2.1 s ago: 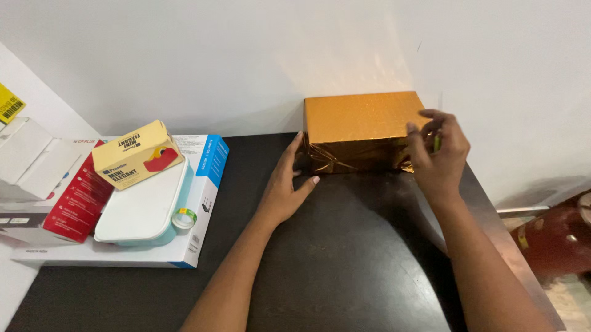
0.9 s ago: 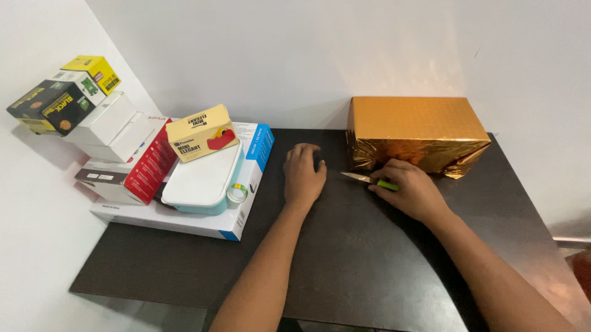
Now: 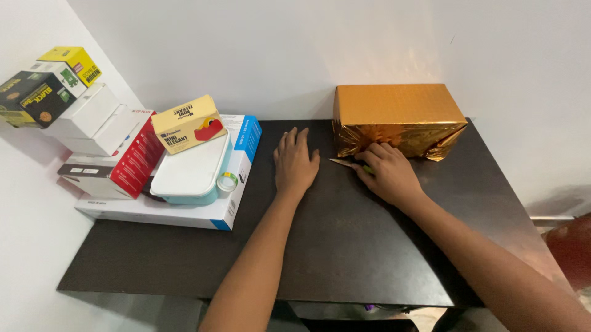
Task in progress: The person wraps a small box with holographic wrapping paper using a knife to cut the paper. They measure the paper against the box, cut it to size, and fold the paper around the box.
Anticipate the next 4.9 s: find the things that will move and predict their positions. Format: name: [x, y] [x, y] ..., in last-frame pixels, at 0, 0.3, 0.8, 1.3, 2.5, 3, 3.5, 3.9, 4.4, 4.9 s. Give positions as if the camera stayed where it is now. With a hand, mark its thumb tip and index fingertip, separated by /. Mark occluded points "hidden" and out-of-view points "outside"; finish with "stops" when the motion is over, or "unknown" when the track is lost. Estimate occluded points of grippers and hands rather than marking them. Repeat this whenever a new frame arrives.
green-handled knife: [355, 166] [350, 166] [349, 168] [347, 166] [342, 163] [343, 164] [343, 165] hidden hidden hidden
red holographic wrapping paper: hidden hidden hidden hidden hidden hidden [481, 299] [419, 251] [370, 203] [403, 192]
purple holographic wrapping paper: hidden hidden hidden hidden hidden hidden hidden hidden [471, 212] [519, 240]
left hand: [316, 151]/[303, 129] [316, 154]/[307, 134] [315, 158]/[309, 139] [314, 161]/[310, 143] [446, 305]/[431, 291] unknown
right hand: [355, 167]/[361, 158] [355, 167]/[360, 160] [356, 169]/[361, 164] [354, 169]/[358, 162] [348, 171]/[351, 165] [349, 171]/[352, 164] [351, 171]/[354, 164] [380, 195]/[385, 182] [460, 134]/[427, 155] [455, 133]/[448, 135]

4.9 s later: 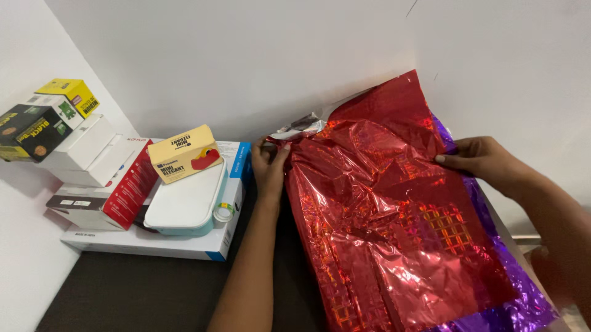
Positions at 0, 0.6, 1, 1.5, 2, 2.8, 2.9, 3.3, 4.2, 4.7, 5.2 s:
red holographic wrapping paper: [392, 217] [387, 228] [382, 230] [385, 232] [381, 235] [375, 240] [372, 243] [376, 249] [392, 266] [391, 292] [391, 292]
purple holographic wrapping paper: [503, 267] [491, 279] [486, 274] [487, 265] [482, 262] [461, 220] [452, 211] [470, 179] [427, 101] [405, 136] [376, 155]
left hand: [287, 149]/[272, 136] [330, 165]/[318, 125] [324, 154]/[311, 119] [313, 155]/[301, 120] [340, 166]/[373, 149] [346, 178]/[349, 170] [343, 181]/[347, 171] [351, 190]/[359, 158] [377, 219]/[369, 180] [327, 157]/[330, 149] [303, 137]/[270, 113]
right hand: [441, 161]/[434, 162] [413, 182]/[420, 176] [409, 190]/[411, 176] [408, 199]/[412, 182] [402, 203]/[405, 184] [413, 171]/[408, 172] [420, 165]/[413, 167] [507, 110]/[503, 111] [474, 32]/[459, 39] [453, 71]/[452, 73] [437, 121]/[443, 114]

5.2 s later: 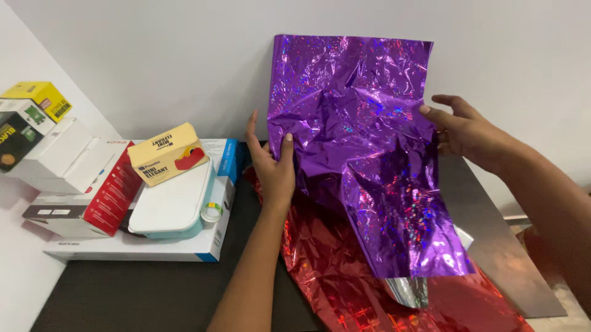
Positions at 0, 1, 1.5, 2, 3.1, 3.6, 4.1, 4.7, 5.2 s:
purple holographic wrapping paper: [365, 148] [372, 174] [365, 140] [383, 137] [348, 200] [356, 199] [343, 192] [351, 161] [305, 207]
left hand: [290, 134]/[254, 111] [289, 127]/[289, 103] [294, 131]/[282, 84] [276, 171]/[268, 168] [293, 193]/[282, 179] [353, 222]/[350, 193] [346, 210]/[336, 183] [343, 152]/[340, 141] [274, 203]/[283, 192]
right hand: [425, 110]/[432, 102] [428, 168]/[453, 103] [463, 116]/[465, 100] [465, 145]/[483, 140] [409, 181]/[417, 165] [391, 192]/[394, 173] [382, 193]/[373, 173] [349, 206]/[349, 150] [368, 232]/[353, 186]

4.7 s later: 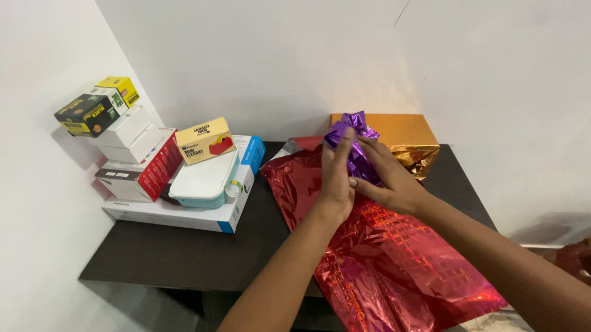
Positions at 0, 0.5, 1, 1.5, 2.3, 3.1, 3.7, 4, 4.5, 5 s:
gold foil-wrapped box: [395, 141] [395, 141] [395, 141] [395, 141] [395, 141] [395, 141] [395, 141] [385, 141] [374, 142] [384, 101]
red holographic wrapping paper: [383, 244] [383, 244] [383, 244] [383, 244] [381, 237] [361, 209] [358, 202] [361, 204] [362, 212] [359, 216]
purple holographic wrapping paper: [356, 148] [316, 185] hidden hidden hidden hidden hidden hidden hidden hidden
left hand: [349, 139]/[349, 132] [291, 178]/[299, 172] [298, 275]/[305, 264] [327, 241]/[325, 225] [355, 229]/[356, 216] [342, 177]/[349, 162] [338, 175]/[339, 167] [334, 167]/[338, 160] [337, 165]/[333, 154] [340, 170]/[337, 161]
right hand: [351, 182]/[355, 139] [368, 213]/[358, 174] [372, 212]/[360, 183] [373, 212]/[361, 183] [380, 209]/[369, 181] [385, 195]/[380, 179] [405, 163]/[423, 164] [437, 119]/[436, 128] [422, 124]/[407, 141] [429, 97]/[454, 68]

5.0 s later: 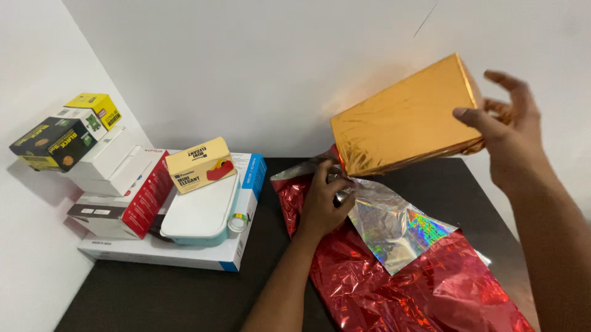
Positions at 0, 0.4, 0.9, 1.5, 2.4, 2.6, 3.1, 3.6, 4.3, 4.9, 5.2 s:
gold foil-wrapped box: [406, 117] [297, 69] [219, 80] [188, 94] [191, 77] [196, 84] [218, 94] [217, 122] [222, 132] stops
red holographic wrapping paper: [388, 263] [367, 254] [349, 247] [337, 239] [363, 253] [363, 253] [363, 253] [363, 253] [363, 253] [400, 269] [406, 272]
yellow Mini Elegant tape dispenser box: [200, 165] [200, 165] [200, 165] [200, 165] [200, 165] [204, 165] [212, 165] [198, 183] [196, 183] [197, 176] [197, 176]
left hand: [354, 195]/[350, 185] [354, 198]/[351, 184] [355, 194]/[348, 175] [351, 193]/[340, 165] [338, 203]/[319, 189] [250, 152]/[220, 143] [210, 178]/[200, 148] [172, 191]/[191, 158] [162, 192]/[185, 155] [361, 196]/[381, 185] [371, 192]/[372, 192]
right hand: [464, 115]/[491, 80] [347, 111]/[403, 44] [265, 113]/[290, 64] [236, 124]/[249, 72] [246, 116]/[244, 26] [257, 125]/[255, 42] [264, 140]/[278, 66] [265, 163]/[270, 98] [310, 202]/[308, 162] [409, 204]/[395, 191] [429, 208]/[409, 192]

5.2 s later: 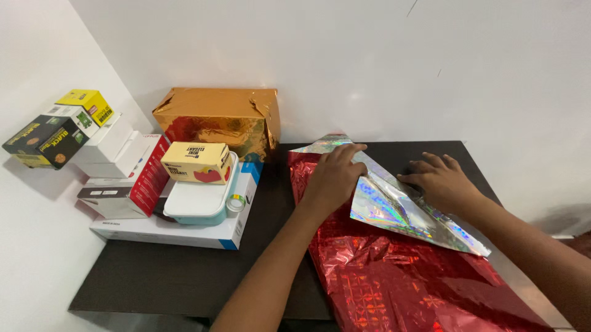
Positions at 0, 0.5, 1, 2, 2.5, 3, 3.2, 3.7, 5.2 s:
green-handled knife: hidden hidden hidden [389, 176] [384, 178] [378, 172] [387, 155] [402, 135] [407, 178]
red holographic wrapping paper: [392, 249] [383, 246] [360, 234] [378, 248] [369, 250] [361, 248] [358, 247] [361, 246] [373, 246]
left hand: [358, 175]/[359, 174] [326, 177]/[332, 163] [277, 174]/[281, 182] [367, 178]/[373, 166] [348, 191]/[348, 187] [332, 222]/[345, 199] [335, 230]/[360, 198] [356, 230]/[374, 182] [365, 220]/[361, 175]
right hand: [415, 189]/[397, 175] [370, 200]/[359, 180] [385, 197]/[402, 185] [375, 227]/[359, 204] [381, 191]/[376, 179] [388, 176]/[391, 170] [398, 166]/[398, 155] [405, 155]/[405, 158] [410, 194]/[415, 191]

